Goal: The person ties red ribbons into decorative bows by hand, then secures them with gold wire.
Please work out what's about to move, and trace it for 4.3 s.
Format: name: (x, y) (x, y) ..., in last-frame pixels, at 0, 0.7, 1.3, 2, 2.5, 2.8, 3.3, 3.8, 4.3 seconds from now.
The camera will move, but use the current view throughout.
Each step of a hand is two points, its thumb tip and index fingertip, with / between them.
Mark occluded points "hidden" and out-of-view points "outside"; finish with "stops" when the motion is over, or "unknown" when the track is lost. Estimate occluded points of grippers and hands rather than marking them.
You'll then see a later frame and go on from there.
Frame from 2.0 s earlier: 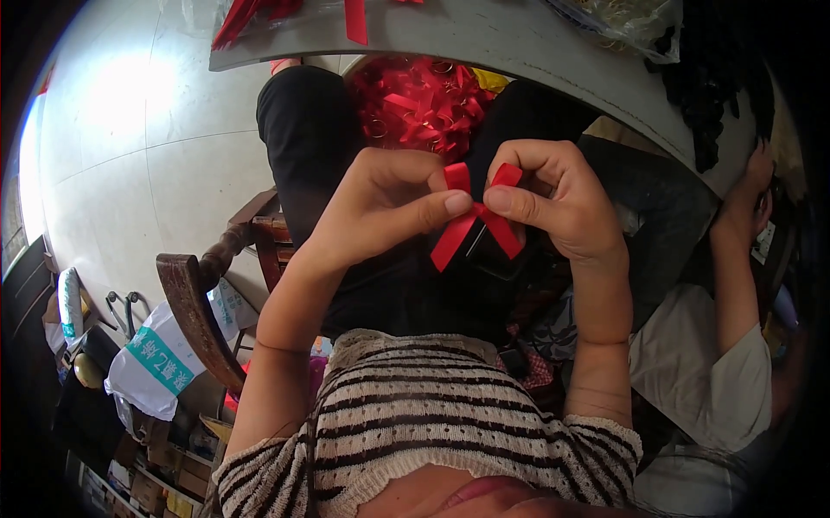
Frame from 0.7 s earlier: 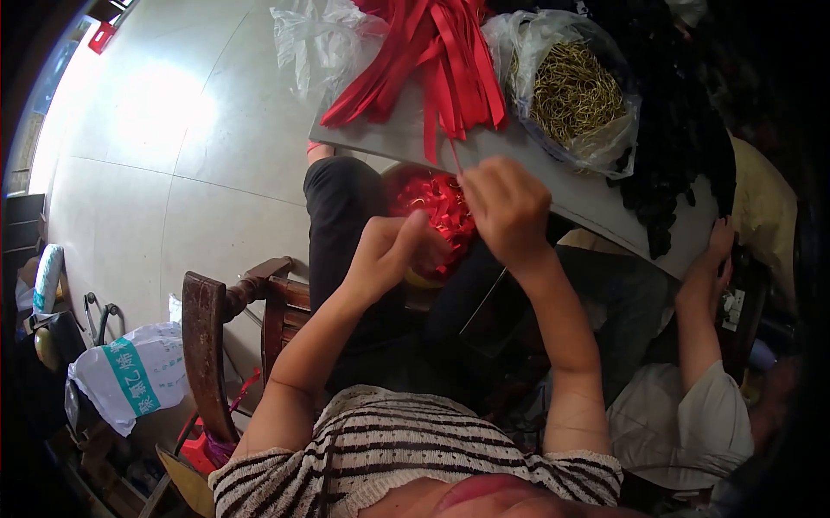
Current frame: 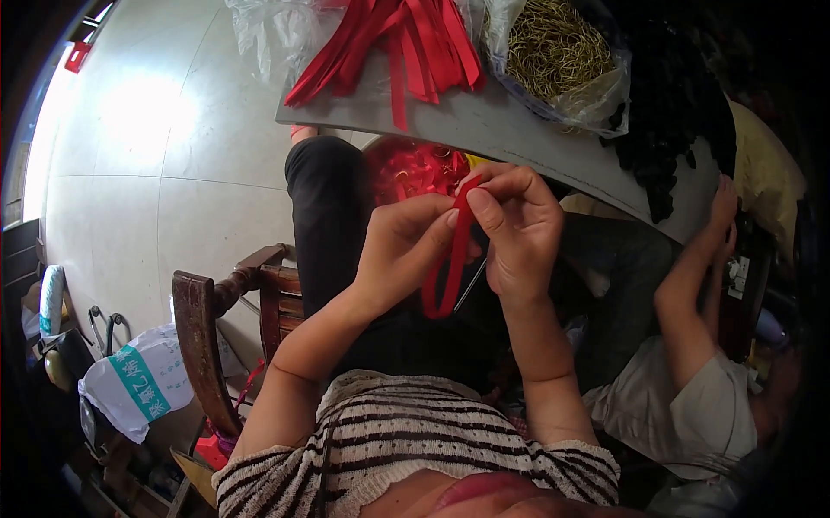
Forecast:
red ribbon: (454, 259) (453, 209) (442, 229) (447, 241) (440, 240) (446, 267) (431, 249) (424, 247) (437, 230)
left hand: (458, 215)/(474, 219) (441, 231)/(457, 199) (441, 247)/(426, 181) (443, 244)/(442, 235) (426, 225)/(427, 222) (435, 272)/(442, 263) (429, 250)/(428, 237) (421, 247)/(424, 240) (437, 230)/(436, 219)
right hand: (476, 197)/(484, 185) (500, 193)/(517, 174) (462, 249)/(459, 237) (449, 250)/(450, 235) (455, 255)/(451, 245) (460, 258)/(463, 246) (463, 252)/(460, 244) (553, 63)/(556, 59) (580, 80)/(574, 78)

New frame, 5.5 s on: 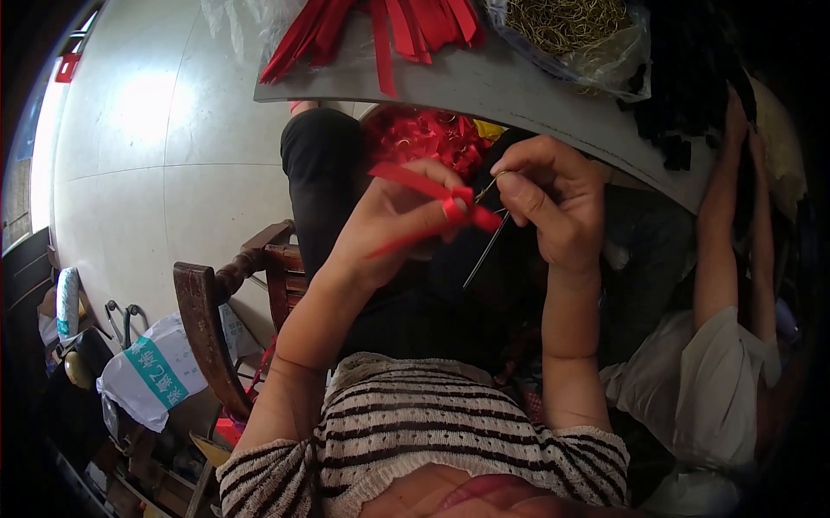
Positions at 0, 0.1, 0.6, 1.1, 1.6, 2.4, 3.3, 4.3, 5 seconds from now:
red ribbon: (455, 207) (470, 239) (447, 204) (465, 226) (481, 206) (472, 201) (476, 201) (460, 204) (480, 214)
gold wire: (486, 189) (479, 200) (457, 188) (478, 208) (499, 189) (476, 188) (476, 190) hidden hidden
left hand: (461, 209)/(462, 194) (469, 235)/(472, 216) (448, 199)/(442, 182) (470, 246)/(466, 210) (455, 215)/(446, 205) (467, 206)/(464, 195) (465, 221)/(463, 202) (471, 220)/(465, 199) (467, 209)/(462, 221)
right hand: (504, 180)/(500, 174) (492, 182)/(484, 176) (485, 215)/(479, 201) (463, 229)/(479, 219) (491, 204)/(502, 198) (476, 204)/(493, 194) (487, 190)/(493, 186) (473, 211)/(478, 204) (485, 200)/(489, 200)

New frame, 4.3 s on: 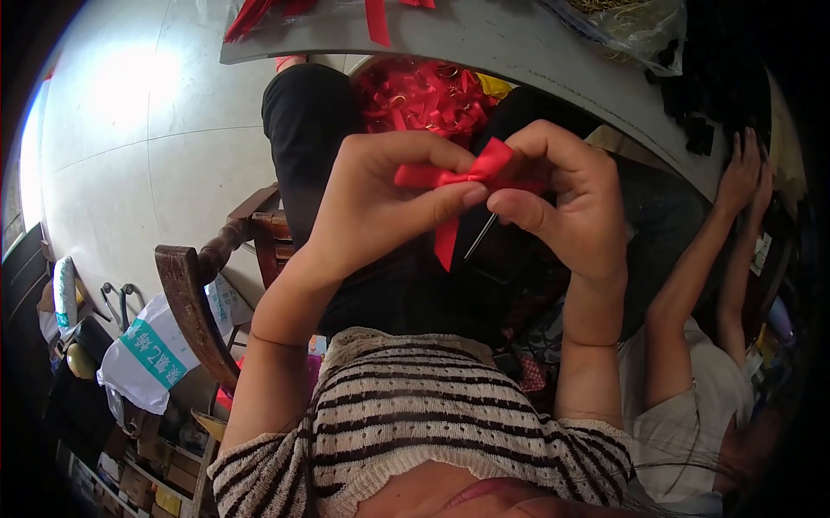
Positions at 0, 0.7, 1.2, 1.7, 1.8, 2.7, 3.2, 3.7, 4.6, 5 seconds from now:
red ribbon: (469, 177) (492, 190) (487, 220) (473, 184) (470, 173) (440, 155) hidden hidden hidden hidden
red ribbon: (376, 18) (376, 18) (376, 18) (376, 18) (376, 18) (376, 18) (372, 3) (412, 124) (435, 152) (433, 170)
left hand: (482, 197)/(475, 171) (477, 183)/(470, 196) (476, 201)/(455, 220) (479, 199)/(473, 189) (480, 188)/(477, 177) (454, 166)/(446, 148) (380, 103)/(416, 114) (409, 138)/(433, 133) (428, 178)/(438, 126) (430, 182)/(435, 119)
right hand: (486, 188)/(491, 179) (500, 175)/(504, 173) (497, 213)/(512, 215) (487, 192)/(492, 184) (483, 199)/(484, 188) (405, 57)/(401, 25) (407, 66)/(403, 49) (429, 227)/(430, 209) (472, 156)/(495, 131) (455, 182)/(460, 166)

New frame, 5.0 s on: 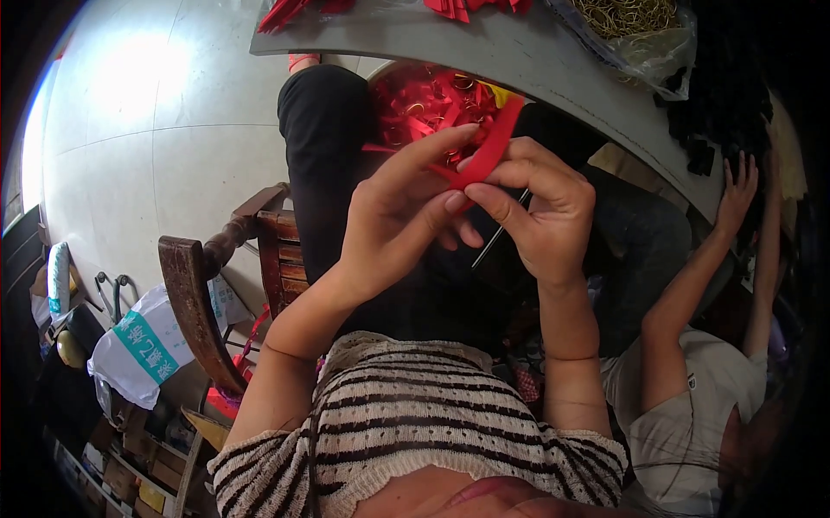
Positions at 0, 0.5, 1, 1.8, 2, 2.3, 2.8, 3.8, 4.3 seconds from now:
red ribbon: (467, 176) (469, 227) (476, 239) (462, 204) (468, 194) (469, 203) (484, 177) (482, 163) (500, 187)
gold wire: hidden hidden hidden hidden hidden hidden (621, 58) (516, 168) (512, 150)
left hand: (454, 189)/(462, 129) (462, 236)/(467, 213) (473, 243)/(472, 229) (468, 217)/(471, 186) (458, 205)/(459, 186) (460, 204)/(460, 194) (484, 181)/(486, 163) (481, 163)/(486, 137) (493, 190)/(496, 173)
right hand: (477, 190)/(484, 175) (491, 226)/(491, 213) (494, 236)/(488, 208) (484, 188)/(484, 179) (495, 208)/(499, 196) (607, 26)/(613, 25) (612, 67)/(606, 65) (532, 174)/(532, 167) (519, 155)/(509, 143)

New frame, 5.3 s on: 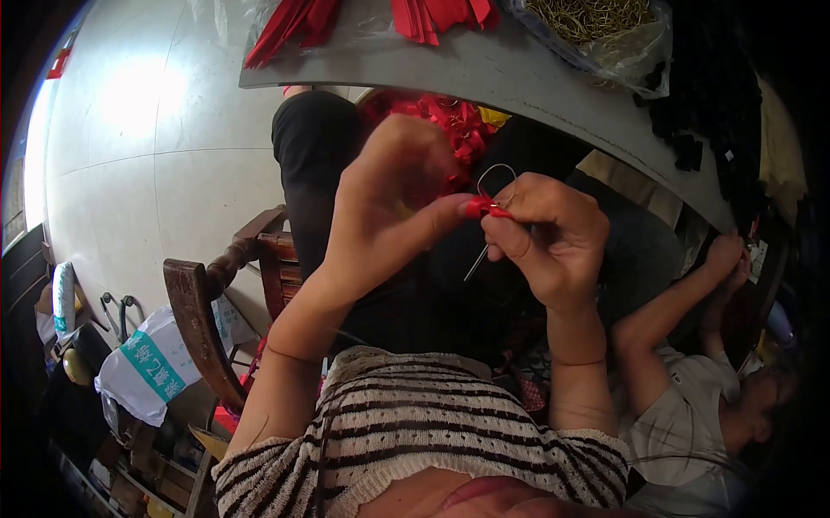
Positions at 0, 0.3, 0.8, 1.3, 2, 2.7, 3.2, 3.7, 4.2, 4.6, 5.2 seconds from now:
red ribbon: (482, 207) (479, 204) (495, 220) (496, 247) (479, 185) (483, 196) (472, 222) (492, 218) (496, 215) (466, 199) (487, 231)
gold wire: (497, 175) (478, 171) (489, 194) (501, 219) hidden hidden hidden hidden hidden hidden hidden
left hand: (472, 217)/(469, 182) (462, 215)/(455, 199) (470, 236)/(479, 211) (463, 251)/(476, 237) (467, 191)/(464, 183) (467, 214)/(465, 196) (455, 221)/(437, 230) (476, 208)/(462, 218) (465, 206)/(460, 199) (483, 218)/(479, 201) (481, 216)/(452, 237)
right hand: (480, 230)/(492, 222) (493, 208)/(509, 202) (510, 209)/(481, 171) (478, 168)/(473, 164) (480, 189)/(499, 182) (493, 186)/(504, 182) (489, 211)/(499, 207) (498, 208)/(512, 204) (506, 205)/(516, 208) (486, 216)/(493, 209) (491, 218)/(505, 217)

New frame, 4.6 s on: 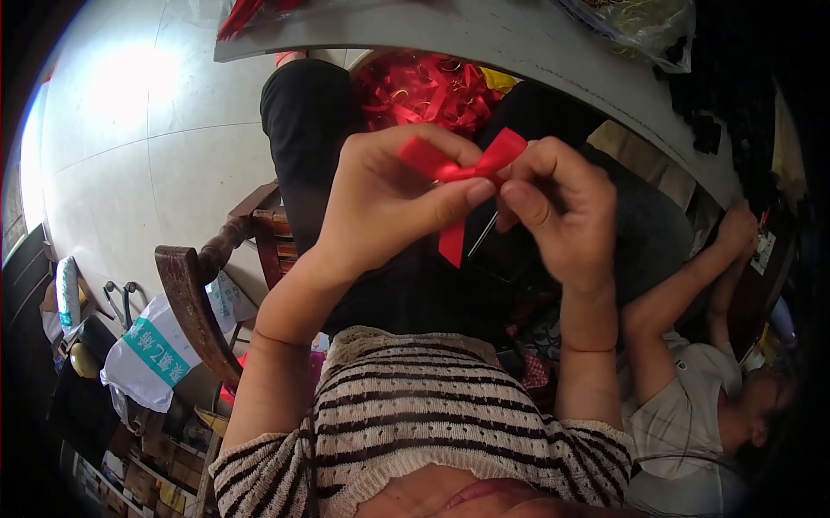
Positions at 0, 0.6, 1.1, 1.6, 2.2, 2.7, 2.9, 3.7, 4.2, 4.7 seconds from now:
red ribbon: (472, 172) (495, 210) (459, 122) hidden hidden hidden hidden hidden hidden hidden
red ribbon: hidden hidden hidden outside outside (437, 142) (447, 166) (443, 185) (465, 135) (472, 140)
left hand: (491, 195)/(486, 175) (489, 192)/(456, 216) (424, 158)/(419, 116) (405, 170)/(414, 151) (425, 141)/(438, 145) (414, 94)/(434, 88) (447, 141)/(461, 131) (454, 152)/(471, 146) (445, 170)/(466, 115) (447, 180)/(461, 105)
right hand: (494, 192)/(502, 184) (500, 194)/(516, 193) (470, 134)/(484, 125) (427, 3)/outside (475, 79)/(484, 75) (433, 275)/(443, 265) (464, 124)/(474, 105) (463, 123)/(472, 99) (535, 104)/(568, 90) (468, 162)/(477, 112)

